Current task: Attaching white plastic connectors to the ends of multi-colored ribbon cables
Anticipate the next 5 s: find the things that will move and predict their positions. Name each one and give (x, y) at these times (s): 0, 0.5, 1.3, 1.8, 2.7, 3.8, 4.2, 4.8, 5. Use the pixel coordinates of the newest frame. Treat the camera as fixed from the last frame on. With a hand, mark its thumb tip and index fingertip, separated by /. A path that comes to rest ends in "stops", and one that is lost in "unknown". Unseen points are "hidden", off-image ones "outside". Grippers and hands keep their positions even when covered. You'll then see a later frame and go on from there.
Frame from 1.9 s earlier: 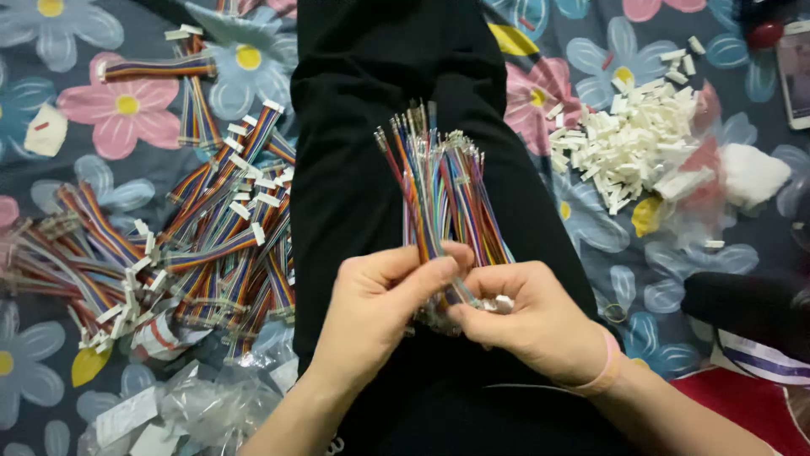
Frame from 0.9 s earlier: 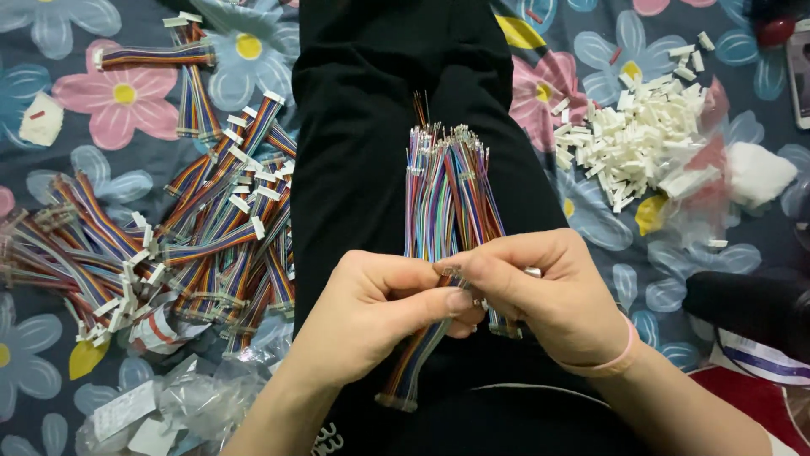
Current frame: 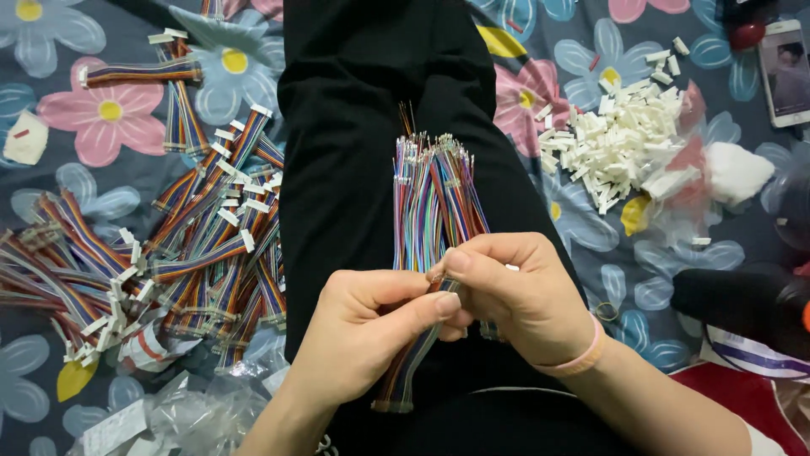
rainbow ribbon cable: (415, 345) (419, 333) (365, 340) (358, 346) (364, 362) (358, 361) stops
white plastic connector: hidden hidden (440, 290) (435, 316) (447, 311) (443, 316) (443, 317) (436, 318) (434, 320)
handful of white connectors: (511, 267) (522, 276) (483, 289) (492, 297) (500, 291) (490, 296) stops
left hand: (455, 301)/(466, 317) (461, 296)/(463, 321) (420, 328)/(437, 330) (419, 345)/(439, 343) (434, 339)/(436, 353) (427, 346)/(422, 360) (427, 345)/(423, 359) (427, 342)/(419, 359) (425, 344)/(416, 359)
right hand: (453, 259)/(437, 282) (454, 263)/(441, 277) (444, 298)/(420, 285) (439, 317)/(431, 320) (457, 313)/(441, 307) (450, 320)/(435, 314) (452, 320)/(436, 312) (444, 317)/(429, 312) (441, 323)/(428, 314)

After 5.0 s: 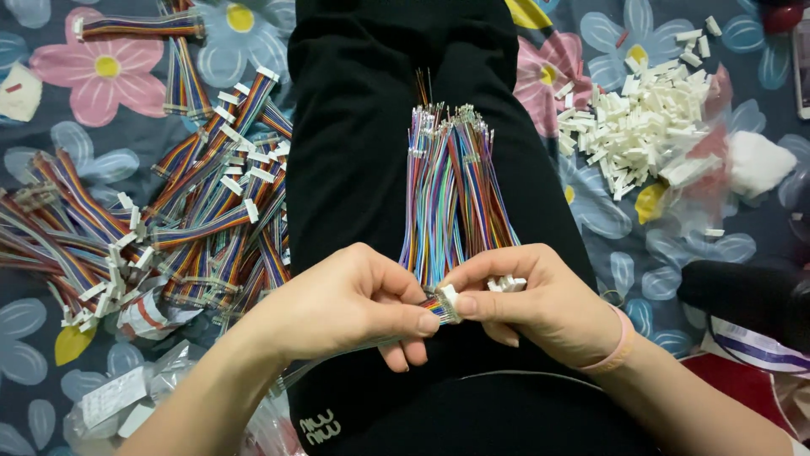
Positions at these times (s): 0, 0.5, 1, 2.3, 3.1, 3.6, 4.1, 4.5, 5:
rainbow ribbon cable: (367, 342) (371, 332) (378, 339) (382, 323) (277, 267) (186, 220) stops
rainbow ribbon cable: hidden hidden hidden hidden hidden (387, 255) (376, 241) (391, 233) (378, 235)
white plastic connector: (449, 300) (450, 296) (457, 292) (454, 288) (324, 231) (188, 158) stops
handful of white connectors: (506, 284) (508, 284) (513, 285) (514, 288) (532, 269) (510, 312) (494, 351) (493, 309) (490, 319)
left hand: (439, 325)/(429, 339) (441, 318)/(428, 335) (450, 317)/(446, 342) (446, 308)/(425, 345) (307, 255)/(324, 249) (419, 319)/(378, 347) (424, 302)/(436, 282) (447, 293)/(467, 273) (395, 230)/(414, 228)
right hand: (456, 303)/(441, 293) (453, 299)/(446, 293) (459, 295)/(456, 294) (458, 290)/(452, 290) (470, 265)/(452, 260) (444, 317)/(447, 344) (447, 323)/(462, 368) (434, 302)/(456, 357) (431, 318)/(412, 329)

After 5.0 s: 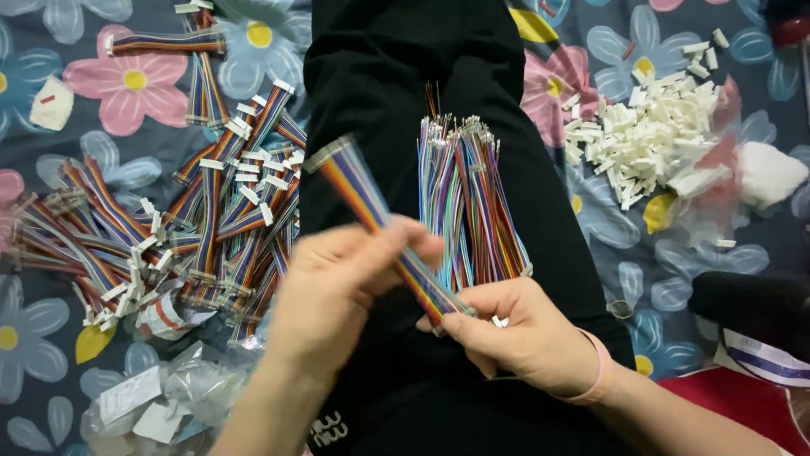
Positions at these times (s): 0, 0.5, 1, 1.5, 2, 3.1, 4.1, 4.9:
rainbow ribbon cable: (390, 238) (414, 327) (423, 337) (428, 323) (422, 334) (388, 338) (401, 347) (380, 341)
white plastic connector: hidden hidden hidden hidden hidden (454, 310) (459, 312) (471, 295)
handful of white connectors: (499, 322) (549, 274) (527, 273) hidden hidden (513, 296) (513, 292) (523, 278)
left hand: (407, 233)/(425, 232) (461, 290)/(469, 304) (469, 304)/(473, 321) (467, 289)/(477, 306) (465, 293)/(477, 307) (452, 334)/(465, 342) (468, 351)/(475, 360) (453, 324)/(452, 340)
right hand: (441, 320)/(422, 331) (487, 246)/(452, 262) (460, 257)/(465, 296) (468, 255)/(450, 267) (470, 261)/(445, 275) (460, 326)/(434, 311) (462, 319)/(448, 315) (480, 300)/(455, 294)

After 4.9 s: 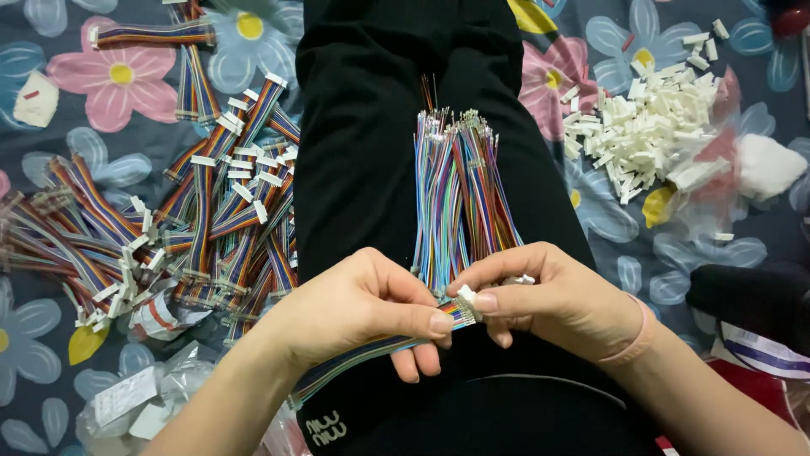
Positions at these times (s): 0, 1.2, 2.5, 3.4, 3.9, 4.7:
rainbow ribbon cable: (376, 347) (374, 348) (370, 340) (375, 321) (374, 315) (362, 315)
white plastic connector: (468, 298) (462, 307) (450, 304) (455, 285) (454, 294) (449, 290)
handful of white connectors: (521, 280) (511, 287) (506, 301) (511, 293) stops
left hand: (450, 330)/(449, 345) (449, 333)/(433, 350) (441, 321)/(422, 359) (444, 300)/(414, 321) (433, 309)/(407, 332) (437, 291)/(408, 315)
right hand: (478, 303)/(452, 297) (469, 307)/(453, 301) (451, 308)/(448, 306) (456, 288)/(449, 282) stops

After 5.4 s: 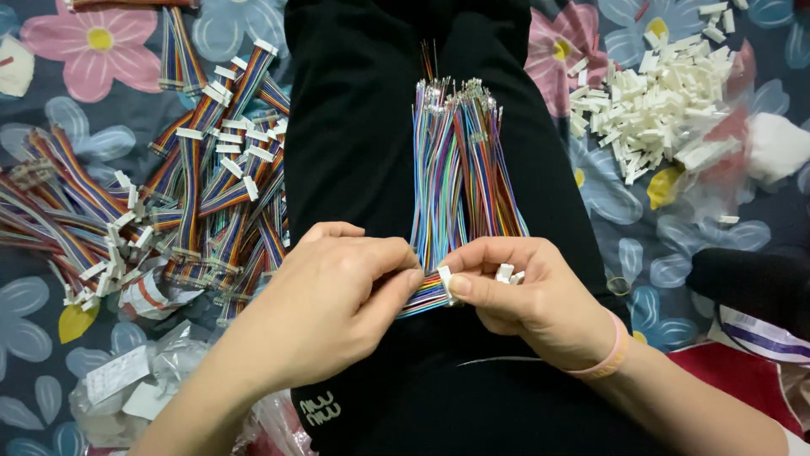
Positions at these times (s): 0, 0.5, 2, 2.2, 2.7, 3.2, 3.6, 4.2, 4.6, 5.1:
rainbow ribbon cable: (373, 304) (341, 285) (194, 185) stops
rainbow ribbon cable: hidden hidden (427, 149) (386, 82) (201, 27) (457, 197) (435, 205) (416, 189) (394, 209) (414, 319)
white plastic connector: (447, 284) (413, 254) (229, 137) stops
handful of white connectors: (509, 274) (516, 264) hidden hidden hidden (521, 261) (514, 268) (504, 278) (498, 294) (524, 238)
left hand: (420, 277)/(397, 304) (387, 250)/(390, 272) (406, 203)/(397, 209) (335, 122)/(329, 130) (100, 119)/(68, 103) (451, 288)/(453, 249) (391, 171)/(429, 148) (449, 212)/(463, 197) (381, 160)/(409, 151) (468, 266)/(454, 308)
right hand: (451, 284)/(441, 282) (454, 266)/(437, 263) (451, 239)/(408, 256) (458, 234)/(421, 219) (462, 240)/(422, 222) (465, 258)/(436, 254) (481, 274)/(452, 286) (449, 281)/(480, 305) (443, 304)/(434, 315) (453, 229)/(437, 254)

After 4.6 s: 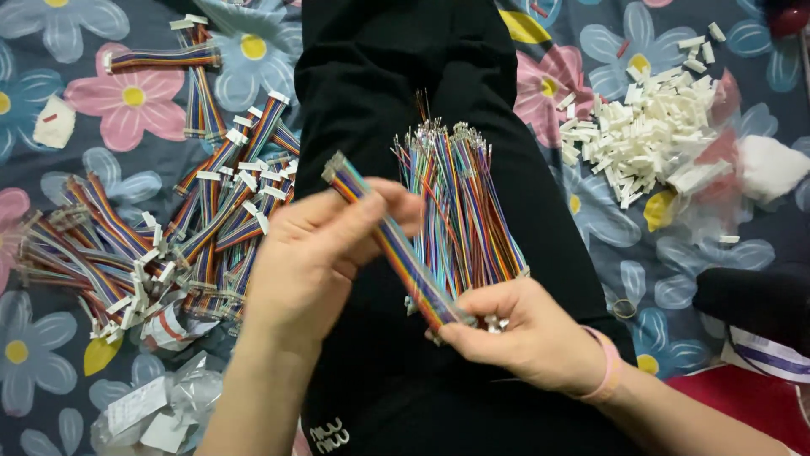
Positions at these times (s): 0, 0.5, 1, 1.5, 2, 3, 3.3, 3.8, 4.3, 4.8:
rainbow ribbon cable: (392, 246) (411, 349) (408, 354) (401, 354) (398, 351) (402, 352) (387, 348) (384, 350) (354, 317) (356, 311)
handful of white connectors: (495, 323) (511, 271) (506, 273) (502, 275) (498, 276) hidden hidden hidden (449, 260) (458, 254)
left hand: (377, 204)/(403, 195) (460, 298)/(448, 338) (455, 304)/(460, 321) (450, 302)/(457, 316) (447, 296)/(446, 321) (433, 296)/(448, 318) (425, 291)/(439, 299) (421, 294)/(430, 309) (412, 298)/(432, 292) (421, 292)/(438, 295)
right hand: (443, 334)/(434, 344) (445, 265)/(432, 287) (447, 250)/(488, 300) (447, 253)/(488, 290) (435, 270)/(430, 287) (419, 268)/(414, 282) (441, 232)/(431, 306) (417, 258)/(405, 275) (422, 278)/(396, 252) (432, 272)/(419, 264)

